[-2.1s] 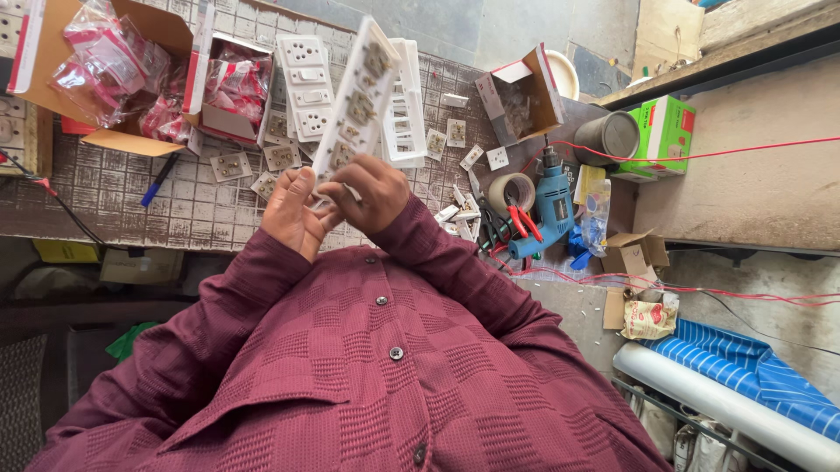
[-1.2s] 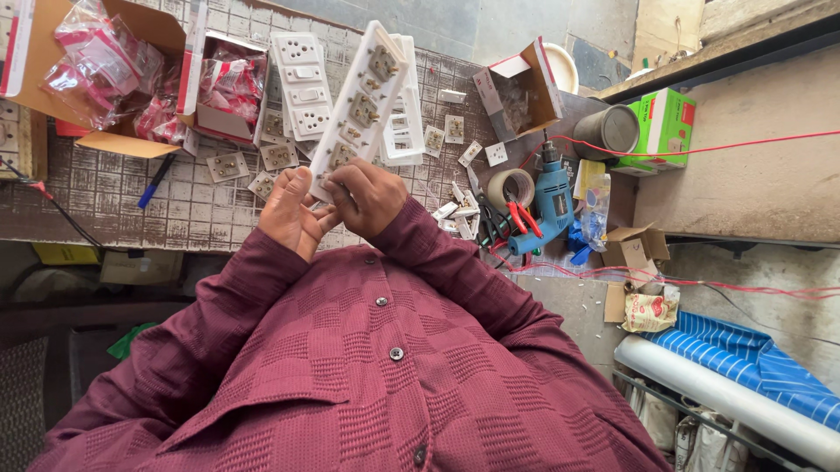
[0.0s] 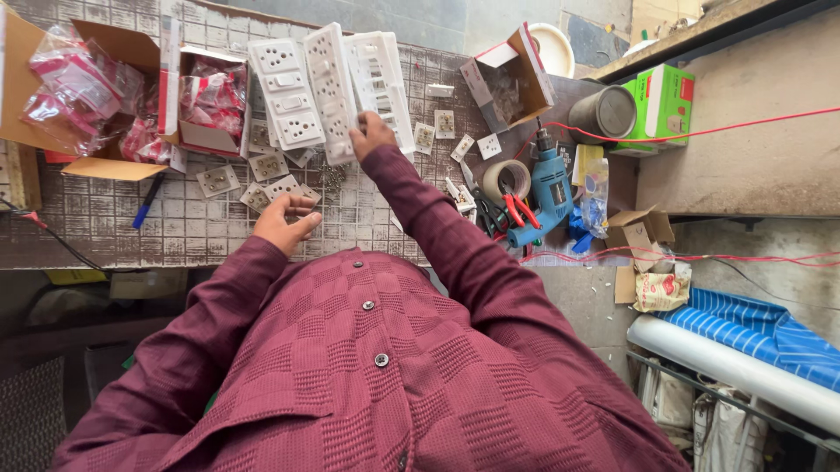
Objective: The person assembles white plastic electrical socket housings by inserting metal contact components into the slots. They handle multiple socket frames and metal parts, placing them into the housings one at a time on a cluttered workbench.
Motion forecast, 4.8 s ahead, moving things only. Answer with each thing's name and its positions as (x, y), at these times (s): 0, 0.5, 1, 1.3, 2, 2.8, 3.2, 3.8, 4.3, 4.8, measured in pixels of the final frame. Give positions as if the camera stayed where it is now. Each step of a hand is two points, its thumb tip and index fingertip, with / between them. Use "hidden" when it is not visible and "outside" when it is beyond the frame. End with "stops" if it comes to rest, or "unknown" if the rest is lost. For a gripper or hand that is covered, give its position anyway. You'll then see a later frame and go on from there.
assembled white switchboard: (286, 92) (286, 92) (314, 96) (304, 86) (284, 85) stops
white slotted housing frame: (375, 87) (375, 87) (375, 87) (375, 87) (377, 90) (312, 149) (256, 238) (264, 232) (274, 166) (282, 170)
white square socket module: (306, 195) (306, 195) (306, 195) (306, 195) (306, 195) hidden hidden (358, 181) (392, 180) (362, 179)
left hand: (323, 213)/(315, 201) (312, 218)/(306, 209) (312, 208)/(307, 200) (301, 213)/(294, 206) (297, 219)/(290, 212) (296, 109)/(293, 90) (248, 189)/(257, 177) (270, 181)/(281, 172) (248, 175)/(238, 158) (260, 183)/(246, 181)
right hand: (339, 116)/(348, 102) (343, 110)/(349, 102) (286, 155)/(314, 90) (287, 125)/(318, 70) (371, 127)/(407, 75) (370, 175)/(354, 166) (280, 216)/(283, 166) (343, 175)/(339, 155) (398, 182)/(405, 166) (364, 183)/(374, 161)

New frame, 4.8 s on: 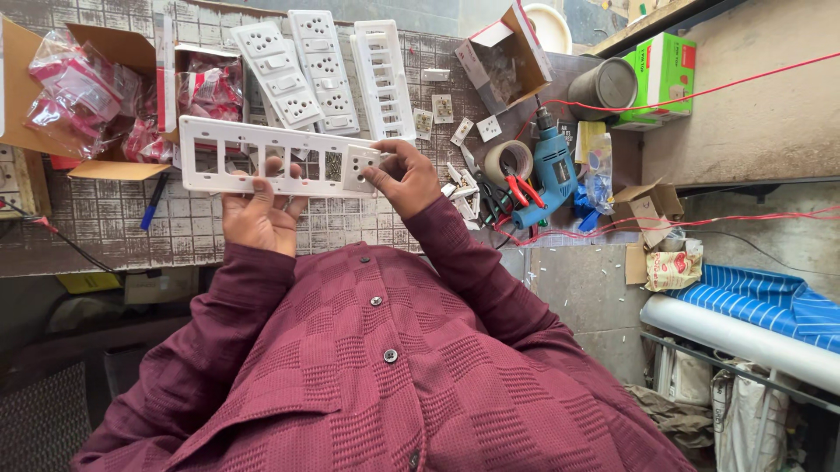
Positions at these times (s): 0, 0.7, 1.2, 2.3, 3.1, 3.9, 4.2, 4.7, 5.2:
white slotted housing frame: (282, 159) (331, 211) (315, 212) (318, 235) (305, 246) (314, 252) (312, 249) (314, 247) (302, 232)
white square socket module: (364, 169) (381, 176) (357, 150) (355, 185) (340, 193) (355, 206) (351, 205) (351, 204) (328, 186)
left hand: (263, 178)/(249, 177) (351, 173)/(351, 168) (330, 163)/(331, 162) (338, 186)/(335, 185) (321, 196)/(324, 183) (338, 201)/(334, 190) (336, 199)/(335, 188) (333, 198)/(337, 184) (328, 229)/(307, 159)
right hand: (365, 172)/(374, 150) (386, 173)/(385, 159) (381, 164)/(378, 166) (373, 193)/(378, 174) (355, 162)/(357, 150) (347, 184)/(346, 177) (346, 183)/(350, 176) (341, 185)/(352, 170) (389, 123)/(388, 128)

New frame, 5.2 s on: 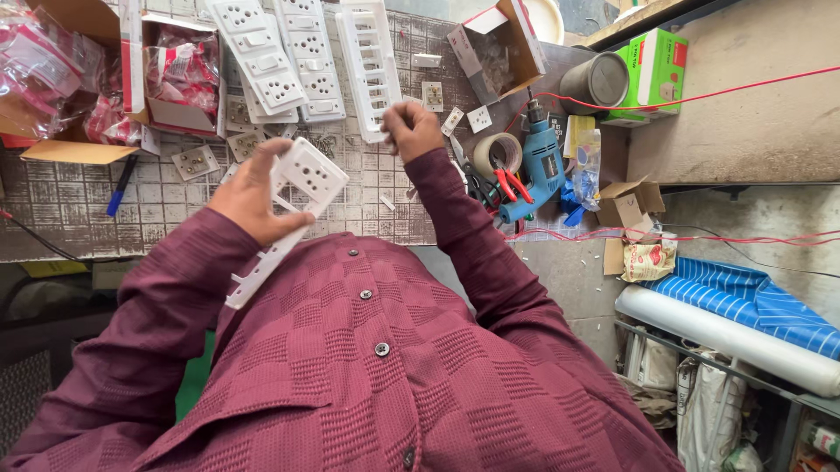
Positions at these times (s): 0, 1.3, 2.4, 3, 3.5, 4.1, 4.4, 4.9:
white slotted housing frame: (283, 223) (304, 201) (324, 192) (325, 185) (241, 194) (247, 193) (273, 189) (279, 190)
white square socket module: (311, 174) (339, 141) (350, 157) (340, 147) (272, 128) (279, 130) (310, 126) (320, 128)
left hand: (310, 220)/(289, 145) (334, 177)/(316, 104) (345, 228)/(325, 128) (337, 214)/(346, 159) (250, 173)/(254, 112) (241, 169)/(265, 112) (259, 156)/(303, 106) (268, 156)/(310, 108)
right hand: (376, 110)/(375, 115) (378, 148)/(382, 142) (371, 184)/(375, 175) (391, 157)/(400, 154) (326, 169)/(316, 161) (356, 161)/(353, 151) (350, 171)/(351, 169) (349, 175)/(351, 169)

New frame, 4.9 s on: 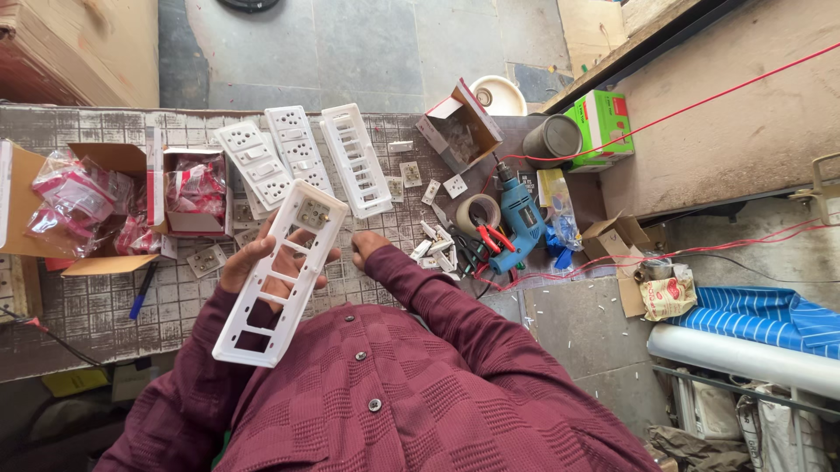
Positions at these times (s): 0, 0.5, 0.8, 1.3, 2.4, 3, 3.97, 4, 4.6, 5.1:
white slotted housing frame: (281, 273) (288, 273) (289, 270) (292, 272) (293, 278) (289, 275) (287, 287) (288, 286) (293, 293) (298, 293)
white square socket module: (314, 214) (323, 215) (325, 214) (332, 215) (337, 223) (329, 218) (327, 229) (327, 229) (341, 240) (344, 240)
left hand: (269, 243)/(304, 198) (279, 246)/(311, 201) (283, 243)/(315, 199) (292, 246)/(317, 203) (282, 249)/(327, 206) (278, 247)/(319, 202) (286, 247)/(310, 220) (288, 248)/(311, 221) (308, 259)/(327, 228) (316, 257)/(331, 230)
right hand: (347, 252)/(348, 246) (378, 219)/(377, 213) (351, 223)/(356, 218) (350, 222)/(352, 215) (352, 253)/(360, 236) (345, 253)/(354, 230) (289, 277)/(274, 258) (292, 281)/(277, 260) (354, 225)/(354, 217) (353, 222)/(344, 217)

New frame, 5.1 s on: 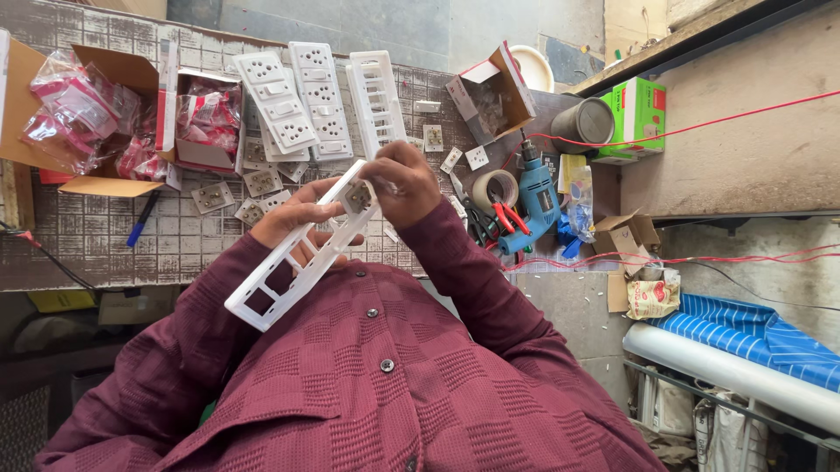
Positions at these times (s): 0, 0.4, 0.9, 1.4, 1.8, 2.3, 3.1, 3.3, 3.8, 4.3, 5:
white slotted housing frame: (303, 245) (303, 245) (304, 246) (294, 244) (263, 239) (276, 225) (313, 229) (313, 232) (316, 242) (311, 230) (287, 239)
white square socket module: (357, 197) (354, 197) (357, 197) (347, 192) (293, 173) (304, 155) (353, 164) (353, 168) (355, 167) (356, 166) (324, 172)
small white switch module: (451, 160) (451, 160) (451, 160) (451, 160) (451, 160) (452, 154) (352, 194) (367, 195) (353, 204) (343, 193) (308, 199)
left hand: (327, 210)/(344, 184) (325, 211)/(344, 183) (325, 214)/(343, 187) (319, 209)/(335, 181) (238, 182)/(297, 183) (275, 175)/(283, 148) (331, 184)/(336, 151) (323, 167)/(341, 158) (319, 160)/(355, 166) (327, 185)/(332, 156) (295, 189)/(300, 158)
right hand: (368, 179)/(361, 173) (380, 182)/(353, 188) (398, 173)/(365, 174) (396, 178)/(369, 176) (446, 160)/(458, 147) (436, 139)/(446, 127) (354, 200)/(357, 191) (385, 188)/(378, 180) (351, 187)/(357, 177) (391, 173)/(395, 163) (346, 174)/(349, 165)

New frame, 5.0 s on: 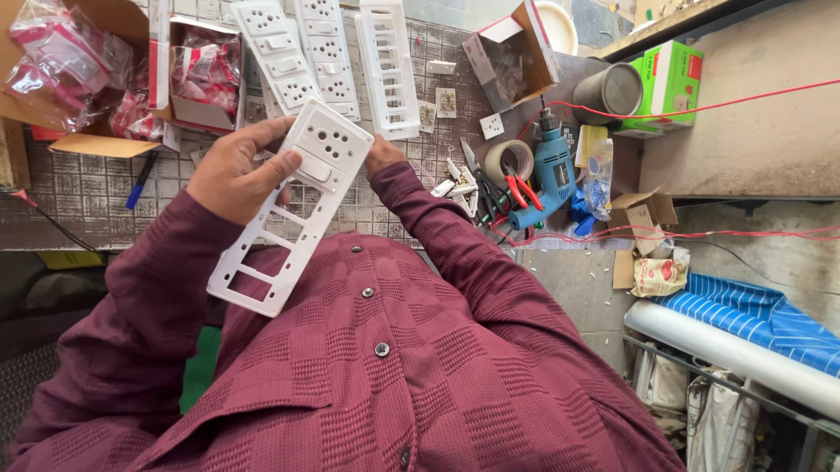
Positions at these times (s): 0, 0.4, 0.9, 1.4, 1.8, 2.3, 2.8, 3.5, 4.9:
white slotted housing frame: (290, 207) (288, 204) (286, 208) (269, 212) (271, 212) (292, 211) (299, 215) (317, 215) (313, 180)
white square socket module: (329, 138) (324, 134) (324, 138) (298, 139) (304, 138) (337, 143) (349, 147) (364, 152) (353, 112)
small white switch module: (311, 168) (306, 163) (307, 169) (283, 171) (287, 171) (318, 173) (337, 179) (344, 181) (339, 142)
left hand: (298, 155)/(304, 122) (296, 153)/(300, 121) (298, 158)/(304, 121) (261, 163)/(270, 126) (270, 164)/(273, 123) (298, 164)/(309, 122) (324, 178)/(330, 124) (333, 196)/(322, 125) (276, 181)/(327, 124)
right hand: (353, 140)/(356, 130) (373, 158)/(372, 149) (360, 195)/(335, 190) (319, 170)/(318, 159) (334, 168)/(335, 158) (396, 129)/(392, 123) (336, 170)/(330, 165) (390, 153)/(389, 136) (392, 141)/(395, 140)

